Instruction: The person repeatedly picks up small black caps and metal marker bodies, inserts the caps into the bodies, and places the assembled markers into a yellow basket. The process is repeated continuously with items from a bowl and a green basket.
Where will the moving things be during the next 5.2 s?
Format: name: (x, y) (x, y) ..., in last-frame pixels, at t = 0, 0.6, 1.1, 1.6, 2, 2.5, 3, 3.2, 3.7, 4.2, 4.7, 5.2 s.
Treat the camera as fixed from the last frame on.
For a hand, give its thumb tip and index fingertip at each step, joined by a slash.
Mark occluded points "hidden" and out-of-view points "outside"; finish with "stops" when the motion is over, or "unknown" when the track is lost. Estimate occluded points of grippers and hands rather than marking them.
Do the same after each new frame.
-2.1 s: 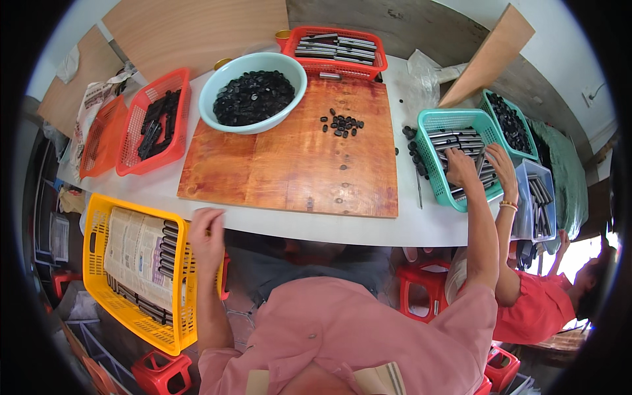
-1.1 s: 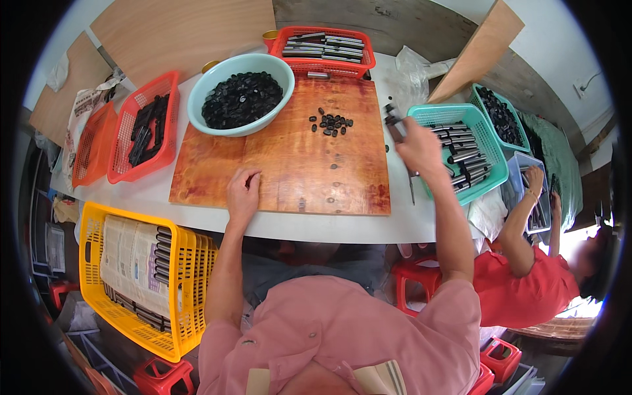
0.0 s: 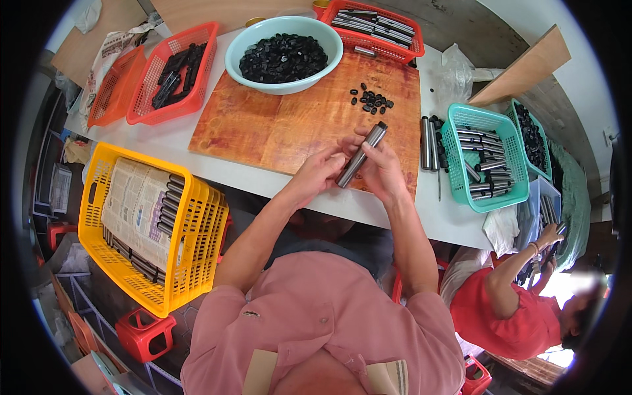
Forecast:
silver metal marker body: (361, 155) (359, 153) (335, 154) (336, 169) stops
thin metal rod tool: (439, 184) (439, 184) (439, 184) (439, 184) (439, 178) (438, 188) (423, 166) (388, 162) (365, 161) (361, 160) (348, 149) (376, 149)
left hand: (343, 156)/(351, 150) (347, 175)/(351, 157) (325, 148)/(331, 142) (330, 152)/(343, 146) (332, 152)/(343, 150) (331, 152)/(343, 153) (330, 152)/(342, 148) (332, 152)/(342, 150) (334, 153)/(345, 146) (336, 153)/(344, 145) (339, 155)/(347, 146) (330, 150)/(343, 147)
right hand: (365, 142)/(359, 130) (363, 140)/(361, 132) (344, 172)/(349, 165) (438, 179)/(446, 172) (444, 186)/(446, 180) (443, 201)/(445, 192) (426, 168)/(421, 164) (389, 164)/(386, 159) (362, 164)/(361, 157) (358, 163)/(356, 156) (349, 153)/(347, 147) (375, 152)/(373, 147)

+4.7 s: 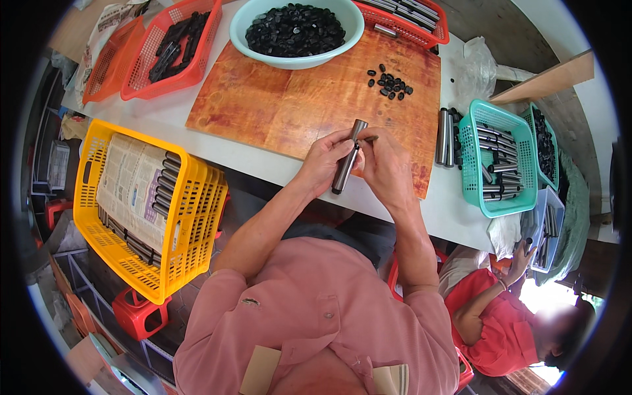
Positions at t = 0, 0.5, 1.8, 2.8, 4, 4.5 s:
silver metal marker body: (349, 157) (345, 154) (342, 140) (335, 106) (343, 125) (343, 130)
thin metal rod tool: (367, 140) (397, 143) hidden (452, 187) stops
left hand: (352, 141)/(360, 131) (342, 135)/(356, 132) (337, 121)/(349, 126) (360, 111)/(346, 116) (352, 127)/(350, 128) (358, 137)/(355, 126)
right hand: (364, 141)/(363, 135) (393, 143)/(391, 138) (429, 143)/(432, 136) (391, 102)/(393, 96) stops

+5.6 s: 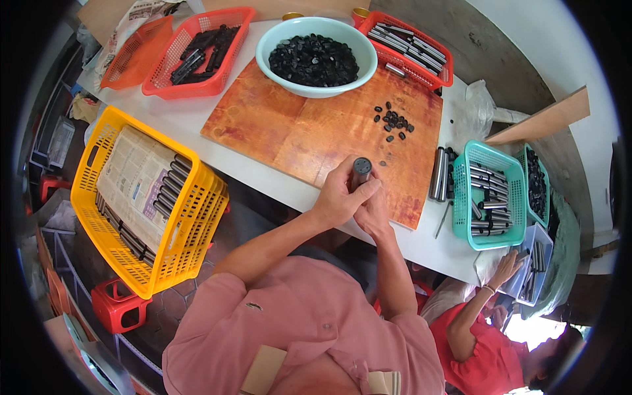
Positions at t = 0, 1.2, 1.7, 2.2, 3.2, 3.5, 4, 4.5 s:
silver metal marker body: (360, 173) (378, 234) (372, 243) (375, 231) (348, 181) (340, 167) (345, 170) (346, 173)
small black oval cap: (389, 138) (389, 138) (389, 138) (389, 138) (389, 138) (391, 138) (386, 147) (351, 160)
left hand: (373, 185)/(372, 173) (405, 240)/(384, 241) (397, 259)/(375, 252) (399, 235)/(385, 237) (348, 171)/(355, 170) (334, 157)/(345, 156) (343, 163)/(350, 155) (345, 163)/(353, 151)
right hand: (348, 192)/(348, 174) (349, 215)/(350, 205) (349, 219)/(350, 210) (338, 224)/(339, 217) (347, 210)/(347, 196) (390, 141)/(397, 137) (387, 149)/(391, 143) (354, 168)/(357, 155)

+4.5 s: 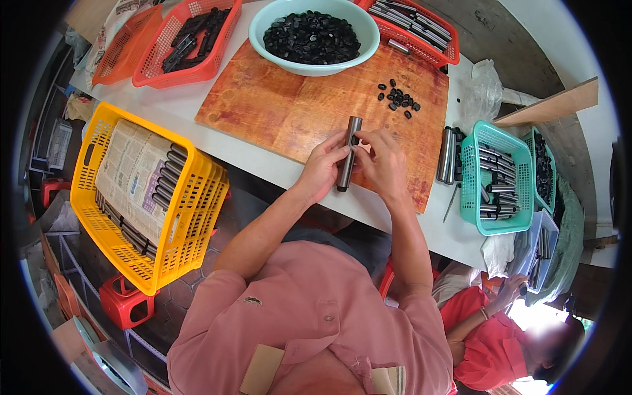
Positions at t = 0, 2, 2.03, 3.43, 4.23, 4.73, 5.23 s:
silver metal marker body: (349, 154) (353, 191) (353, 191) (365, 179) (353, 151) (353, 154) (351, 157)
left hand: (347, 144)/(356, 131) (366, 167)/(370, 186) (366, 168)/(370, 187) (372, 181)/(370, 182) (359, 161)/(369, 146) (360, 164)/(364, 151) (361, 165)/(360, 154)
right hand: (358, 149)/(360, 135) (377, 164)/(378, 145) (377, 165)/(378, 145) (388, 169)/(383, 156) (381, 163)/(380, 152) (379, 136)/(379, 134) (371, 124)/(375, 124)

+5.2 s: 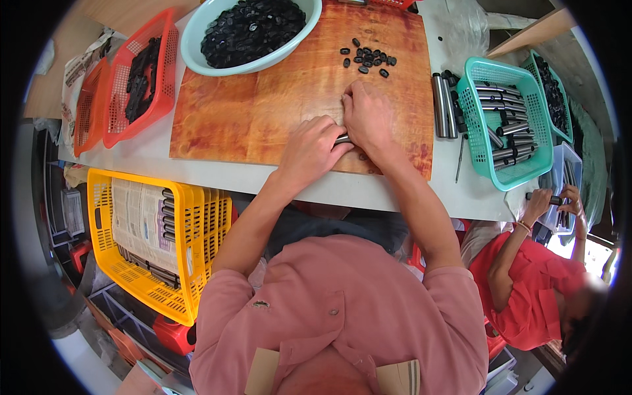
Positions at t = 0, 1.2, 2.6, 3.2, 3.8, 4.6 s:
silver metal marker body: (334, 140) (157, 225) (175, 252) (177, 248) (176, 248) (171, 254)
left hand: (347, 147)/(341, 135) (182, 184)/(178, 165) (179, 251)/(171, 240) (183, 241)/(171, 234) (189, 239)/(168, 230) (180, 227)/(159, 212)
right hand: (346, 97)/(351, 95) (376, 77)/(373, 83) (365, 82)/(371, 89) stops

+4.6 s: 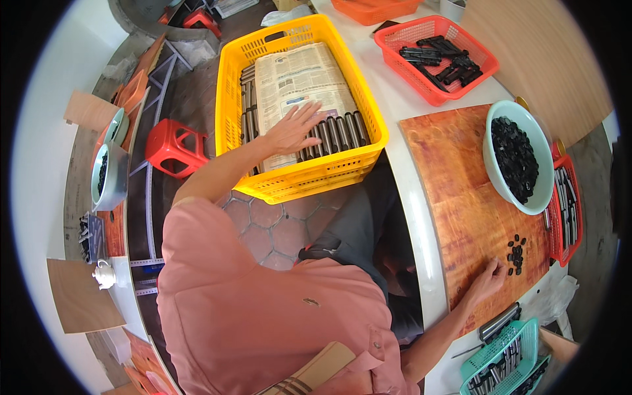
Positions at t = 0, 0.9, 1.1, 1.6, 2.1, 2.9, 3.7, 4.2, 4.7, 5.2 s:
silver metal marker body: (499, 318) (499, 318) (499, 318) (499, 318) (499, 318) (499, 318) (503, 314) (502, 310) (482, 291) (486, 269)
left hand: (319, 141)/(324, 112) (331, 145)/(339, 119) (311, 107)/(309, 84) (315, 148)/(328, 127) (301, 97)/(303, 82) (301, 107)/(300, 88) (294, 65)/(292, 54) (401, 126)/(418, 119) (472, 281)/(475, 279) (484, 256)/(488, 265)
right hand: (498, 258)/(493, 263) (498, 258)/(494, 263) (498, 257)/(495, 262) (493, 257)/(490, 260) (491, 254)/(488, 256) (493, 257)/(490, 260) (493, 318)/(498, 321) (493, 314)/(495, 315) (472, 299)/(484, 298) (462, 287)/(482, 286)

